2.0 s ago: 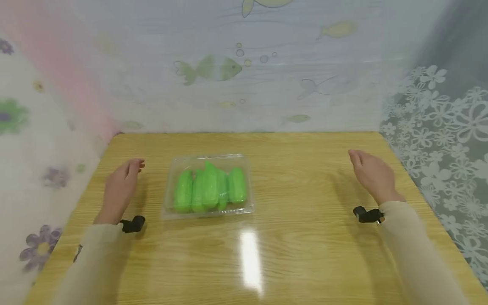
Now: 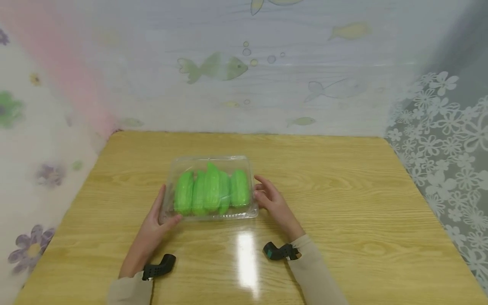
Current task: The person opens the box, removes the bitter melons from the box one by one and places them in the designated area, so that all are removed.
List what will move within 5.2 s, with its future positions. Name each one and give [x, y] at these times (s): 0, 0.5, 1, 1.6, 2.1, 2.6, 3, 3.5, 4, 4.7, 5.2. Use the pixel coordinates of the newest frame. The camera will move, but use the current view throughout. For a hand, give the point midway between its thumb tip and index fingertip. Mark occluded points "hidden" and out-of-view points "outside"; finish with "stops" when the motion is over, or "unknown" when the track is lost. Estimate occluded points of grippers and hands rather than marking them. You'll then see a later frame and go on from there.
right hand: [253, 184] [251, 193] [247, 202] [247, 203] [246, 204] [246, 207] [247, 206] [248, 206] [248, 208] [247, 207] [249, 213]

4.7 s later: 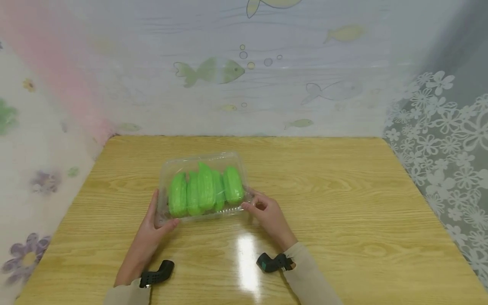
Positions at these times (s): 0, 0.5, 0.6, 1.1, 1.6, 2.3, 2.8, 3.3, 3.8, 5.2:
clear plastic clamshell box: [204, 189] [204, 189] [203, 190] [201, 192] [201, 193] [202, 192] [202, 192] [202, 191] [203, 194] [199, 198]
green bitter melon: [206, 187] [206, 187] [205, 187] [203, 189] [203, 189] [203, 189] [203, 189] [204, 188] [206, 190] [201, 196]
green bitter melon: [233, 186] [234, 186] [233, 186] [231, 193] [232, 194] [231, 195] [231, 195] [232, 195] [234, 196] [230, 197]
left hand: [166, 204] [163, 203] [164, 203] [159, 203] [161, 206] [157, 205] [155, 204] [154, 202] [147, 208] [153, 192]
right hand: [245, 208] [247, 214] [248, 215] [243, 205] [239, 195] [232, 190] [232, 190] [233, 189] [234, 190] [231, 179]

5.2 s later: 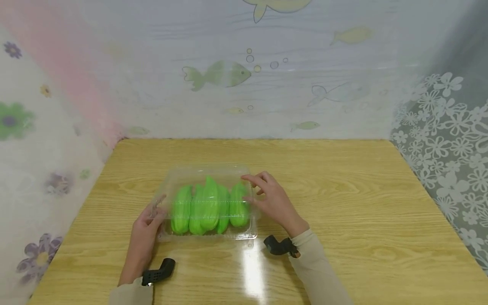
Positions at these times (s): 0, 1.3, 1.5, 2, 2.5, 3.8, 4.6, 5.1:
right hand: [240, 188] [254, 177] [253, 175] [253, 166] [252, 165] [252, 167] stops

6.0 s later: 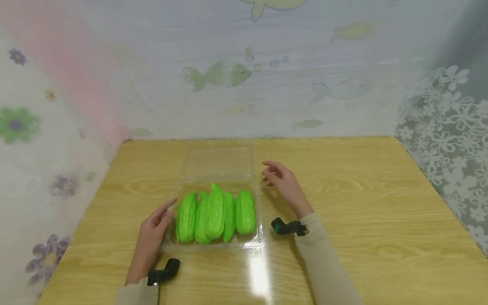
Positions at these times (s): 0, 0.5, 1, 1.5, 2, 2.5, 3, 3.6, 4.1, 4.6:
right hand: [261, 167] [258, 168] [239, 178] [222, 188] [214, 191] [210, 198] [203, 206] [208, 203] [207, 208] [212, 200]

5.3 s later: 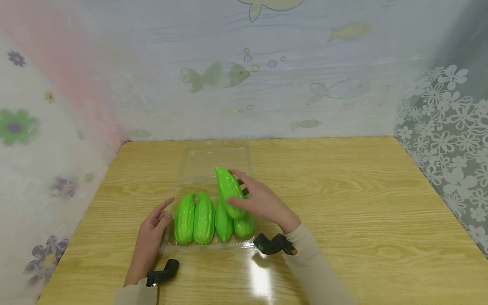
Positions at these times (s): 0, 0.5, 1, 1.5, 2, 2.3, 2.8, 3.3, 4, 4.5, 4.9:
green bitter melon: [231, 192] [238, 188] [253, 180] [265, 175] [265, 178] [265, 180] [262, 183] [262, 184] [270, 189] [274, 195] [272, 189]
left hand: [170, 205] [170, 206] [169, 206] [169, 205] [169, 205] [169, 205] [170, 204] [170, 204] [170, 211] [170, 219] [170, 219]
right hand: [226, 184] [234, 178] [248, 171] [260, 166] [262, 169] [262, 173] [260, 175] [261, 176] [269, 178] [271, 182] [274, 177]

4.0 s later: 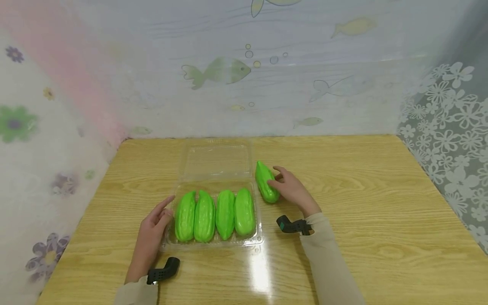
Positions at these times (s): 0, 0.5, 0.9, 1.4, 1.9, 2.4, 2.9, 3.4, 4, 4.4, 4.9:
green bitter melon: [245, 212] [245, 212] [245, 212] [245, 212] [245, 212] [245, 212] [245, 215] [244, 218] [243, 222] [241, 225] [238, 227]
right hand: [268, 173] [270, 177] [273, 173] [259, 168] [243, 180] [237, 189] [235, 197] [236, 203] [235, 207] [234, 216] [228, 224]

